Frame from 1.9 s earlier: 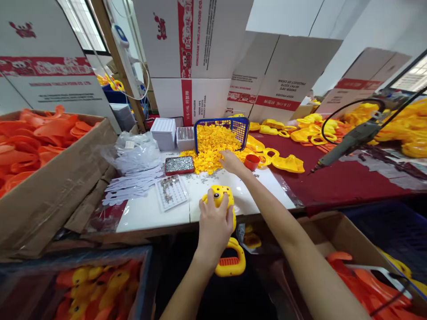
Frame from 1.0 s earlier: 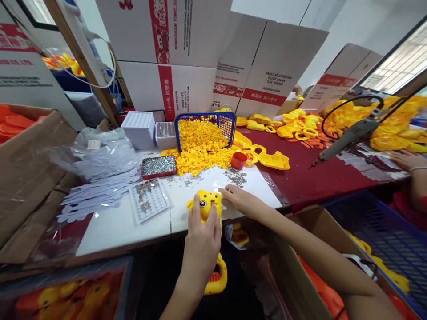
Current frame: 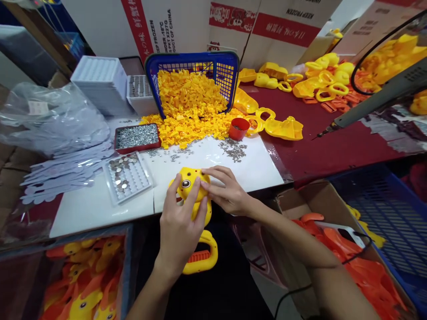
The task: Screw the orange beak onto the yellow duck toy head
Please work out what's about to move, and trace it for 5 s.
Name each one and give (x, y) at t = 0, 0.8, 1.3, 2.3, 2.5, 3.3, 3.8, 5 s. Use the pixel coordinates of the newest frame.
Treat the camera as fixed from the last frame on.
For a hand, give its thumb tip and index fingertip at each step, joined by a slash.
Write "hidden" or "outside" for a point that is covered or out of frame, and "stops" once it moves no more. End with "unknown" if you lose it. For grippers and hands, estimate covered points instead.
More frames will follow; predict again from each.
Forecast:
yellow duck toy with handle: (197, 212) (201, 205) (207, 201) (222, 189) (230, 189) (246, 195) (245, 194) (241, 192)
grey electric screwdriver: (380, 98) (380, 98) (380, 98) (380, 98) (408, 99) (388, 87) (337, 101) hidden
left hand: (202, 198)/(200, 180) (201, 198)/(206, 177) (209, 181)/(213, 172) (221, 171)/(225, 167) (229, 170)/(234, 165) (249, 173)/(252, 172) (248, 174)/(253, 172) (246, 175)/(249, 165)
right hand: (209, 193)/(199, 187) (232, 160)/(228, 153) (235, 150)/(234, 155) (352, 118)/(380, 108) (407, 118)/(365, 104) (356, 119)/(342, 119) (350, 125)/(336, 126) unknown

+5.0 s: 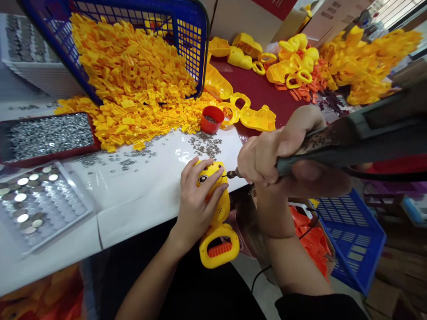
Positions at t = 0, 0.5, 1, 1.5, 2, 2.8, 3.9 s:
yellow duck toy with handle: (216, 206) (215, 209) (216, 216) (215, 213) (211, 214) (231, 259) (193, 266)
orange lower beak piece: hidden hidden hidden hidden hidden (290, 234) (241, 262)
left hand: (221, 183)/(224, 170) (221, 183)/(222, 175) (225, 191)/(211, 164) (232, 202)/(211, 163) (227, 205)/(199, 169) (255, 246)/(228, 188) (221, 263)/(209, 230)

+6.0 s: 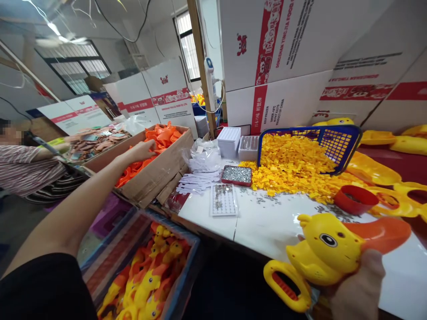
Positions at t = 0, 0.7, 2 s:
yellow duck toy with handle: (317, 262) (309, 255) (316, 273)
orange lower beak piece: (380, 234) (363, 227) (327, 221)
orange upper beak piece: hidden (187, 154) (294, 215)
left hand: (159, 143)/(157, 143) (185, 158)/(190, 158) (301, 217)/(294, 196)
right hand: (357, 237)/(331, 225) (355, 239)/(320, 229) (328, 232)/(297, 224)

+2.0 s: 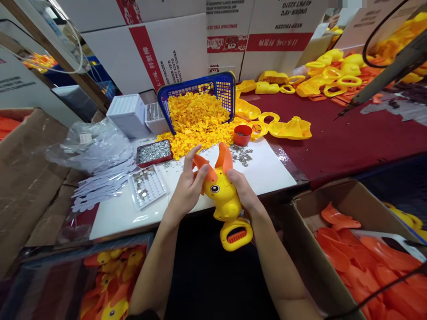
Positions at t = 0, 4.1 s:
yellow duck toy with handle: (225, 201) (228, 178)
orange lower beak piece: (225, 158) (259, 158)
orange upper beak piece: (204, 166) (272, 171)
left hand: (207, 165)/(200, 149) (187, 167)/(188, 169)
right hand: (225, 167)/(211, 172) (306, 97)/(320, 121)

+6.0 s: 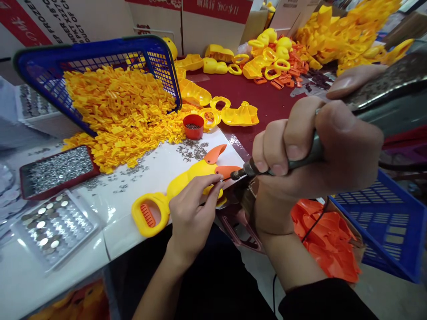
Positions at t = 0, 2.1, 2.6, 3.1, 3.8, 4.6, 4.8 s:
yellow duck toy with handle: (181, 188) (171, 194) stops
grey electric screwdriver: hidden (261, 141) (261, 142) (252, 129) (235, 99) hidden hidden
left hand: (219, 183)/(222, 180) (203, 176)/(212, 168) (202, 176)/(212, 167) (202, 177)/(212, 168) (204, 175)/(211, 169) (205, 174)/(197, 151) (206, 174)/(195, 150)

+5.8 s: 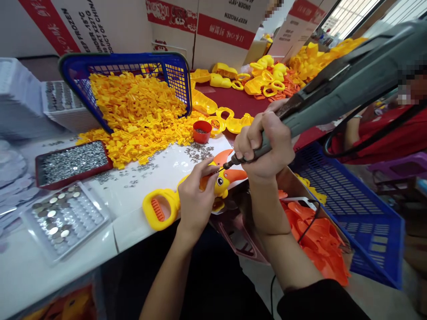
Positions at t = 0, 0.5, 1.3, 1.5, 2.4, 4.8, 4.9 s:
yellow duck toy with handle: (187, 189) (190, 191) (188, 189) (187, 188) (191, 190) (182, 178) (182, 178)
grey electric screwdriver: (320, 100) (323, 113) (283, 84) (279, 75) (300, 85) (286, 133) (304, 123)
orange lower beak piece: (222, 157) (222, 158) (218, 157) (217, 158) (234, 158) (224, 168) (224, 168)
orange upper beak piece: (236, 175) (236, 176) (233, 174) (233, 173) (241, 177) (213, 151) (213, 151)
left hand: (215, 174)/(214, 158) (211, 171)/(211, 162) (216, 173)/(219, 162) (217, 173)/(221, 166) (221, 175)/(220, 167) (172, 185)/(174, 181) (206, 188)/(208, 183)
right hand: (263, 108)/(267, 116) (277, 105)/(276, 113) (229, 104)/(239, 120) (216, 108)/(227, 115) (275, 91)/(254, 98) (333, 80)/(287, 112) (351, 75)/(293, 115)

